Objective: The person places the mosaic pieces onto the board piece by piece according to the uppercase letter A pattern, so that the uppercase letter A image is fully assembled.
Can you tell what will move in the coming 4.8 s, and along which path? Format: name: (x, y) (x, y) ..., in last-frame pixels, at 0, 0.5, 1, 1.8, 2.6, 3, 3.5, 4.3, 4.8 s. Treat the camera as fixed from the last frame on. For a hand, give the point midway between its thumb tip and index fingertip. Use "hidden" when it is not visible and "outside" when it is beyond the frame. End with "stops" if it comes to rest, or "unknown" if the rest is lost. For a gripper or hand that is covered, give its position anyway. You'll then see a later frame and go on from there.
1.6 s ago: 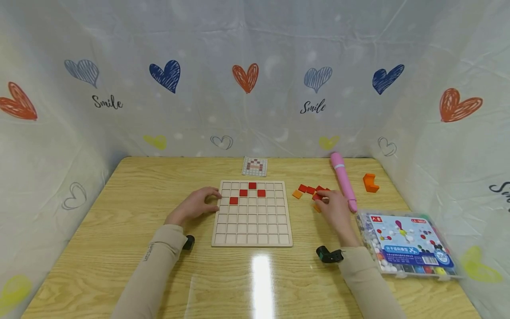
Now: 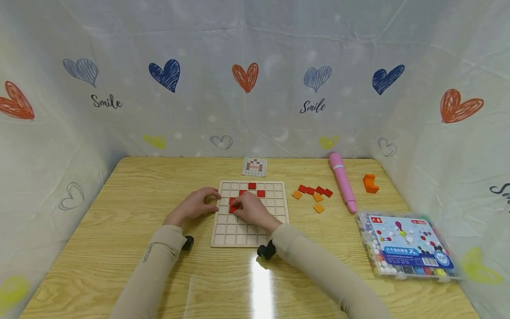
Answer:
right hand: (231, 210) (231, 209) (230, 209) (230, 209) (233, 208) (263, 204) (301, 205) (329, 196) (328, 192)

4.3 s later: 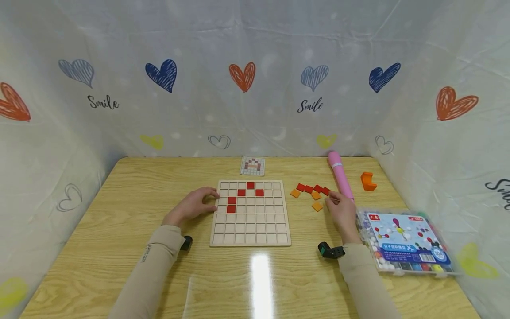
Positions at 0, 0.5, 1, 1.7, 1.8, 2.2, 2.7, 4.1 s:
red square mosaic tile: (326, 191) (326, 191) (326, 191) (323, 195) (323, 195) (323, 193) (315, 187) (247, 209)
right hand: (327, 195) (326, 190) (323, 191) (322, 195) (321, 194) (320, 193) (310, 187) (245, 210)

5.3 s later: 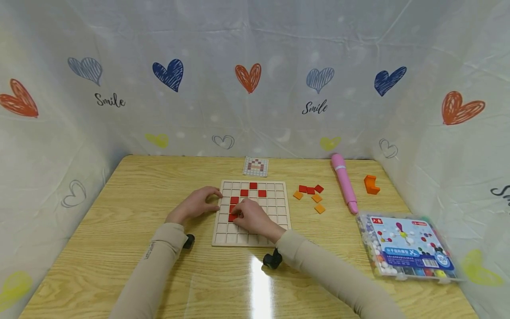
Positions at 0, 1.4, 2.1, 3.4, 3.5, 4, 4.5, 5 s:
right hand: (231, 218) (297, 183) (316, 184) (304, 185) (303, 185) (300, 187) (301, 187) (301, 181)

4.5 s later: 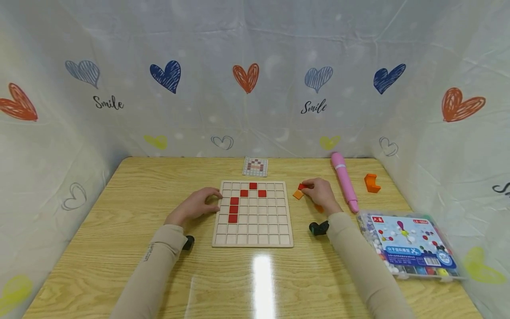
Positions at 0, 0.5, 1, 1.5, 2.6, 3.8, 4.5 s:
red square mosaic tile: (301, 187) (303, 180) (294, 185) (280, 199) (271, 201) stops
right hand: (301, 186) (301, 181) (292, 185) (277, 199) (269, 201) (269, 201) (294, 191)

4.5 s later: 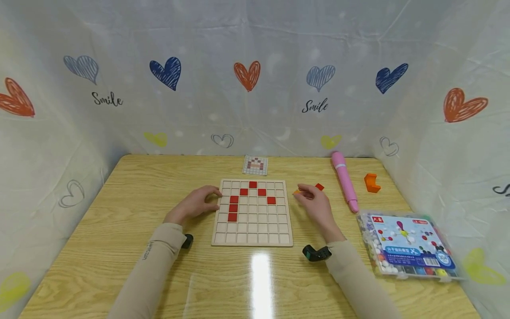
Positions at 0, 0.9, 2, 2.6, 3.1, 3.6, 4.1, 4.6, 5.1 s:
red square mosaic tile: (311, 190) (311, 190) (306, 192) (305, 192) (308, 191) (303, 193) (295, 197) (281, 210) (278, 210)
right hand: (295, 190) (309, 196) (306, 192) (303, 192) (306, 191) (302, 192) (295, 197) (280, 210) (278, 211)

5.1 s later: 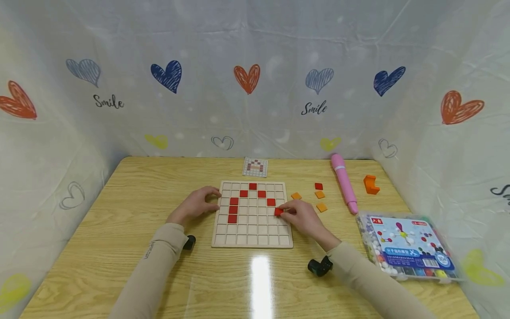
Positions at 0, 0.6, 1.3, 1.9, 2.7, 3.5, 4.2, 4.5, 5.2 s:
red square mosaic tile: (319, 186) (319, 186) (319, 186) (319, 186) (319, 186) (318, 186) (309, 185) stops
right hand: (278, 212) (273, 210) (270, 211) (270, 212) (316, 185) (318, 187) (308, 185) stops

